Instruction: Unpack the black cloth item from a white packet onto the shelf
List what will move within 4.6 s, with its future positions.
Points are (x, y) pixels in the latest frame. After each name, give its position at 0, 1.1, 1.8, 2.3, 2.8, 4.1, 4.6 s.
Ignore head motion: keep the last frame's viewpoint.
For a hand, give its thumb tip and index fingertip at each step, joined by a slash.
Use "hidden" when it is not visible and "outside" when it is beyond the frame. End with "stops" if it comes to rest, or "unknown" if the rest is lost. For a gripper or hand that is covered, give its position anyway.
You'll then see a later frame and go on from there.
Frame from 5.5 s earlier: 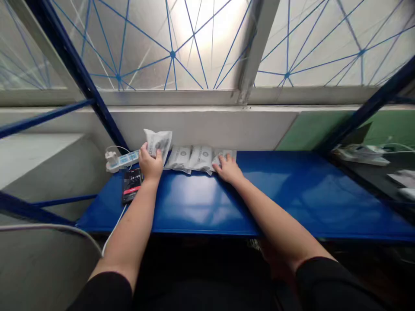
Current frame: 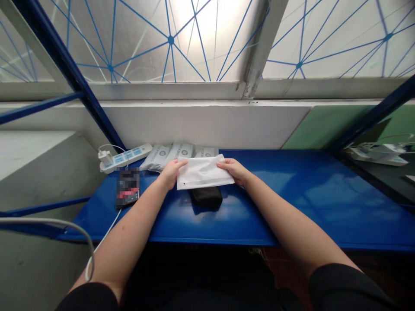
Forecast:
white plastic packet: (204, 173) (234, 157) (239, 159) stops
black cloth item: (207, 197) (206, 190) (205, 188) (211, 198) (213, 189) (218, 190) (214, 188)
left hand: (190, 162)/(190, 163) (200, 175)/(197, 176) (195, 174)/(200, 168) (202, 185)/(205, 183) (199, 180)/(203, 181) (186, 173)/(188, 174) (190, 172)/(189, 173)
right hand: (215, 166)/(214, 167) (250, 160)/(251, 158) (202, 194)/(197, 177) (219, 193)/(221, 185) (217, 188)/(214, 187) (263, 188)/(262, 185) (246, 179)/(246, 179)

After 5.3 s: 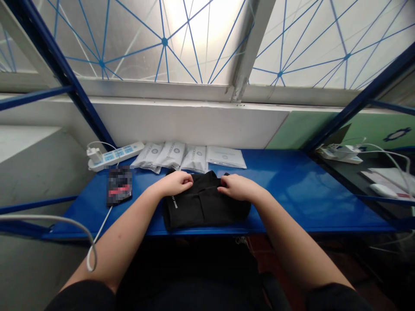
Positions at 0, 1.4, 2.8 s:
white plastic packet: (149, 155) (158, 132) (151, 154)
white plastic packet: (195, 159) (195, 159) (207, 150)
left hand: (192, 185)/(193, 187) (163, 154)/(152, 140) (183, 164)/(181, 149)
right hand: (218, 189)/(223, 189) (198, 171)/(195, 161) (210, 152)/(206, 152)

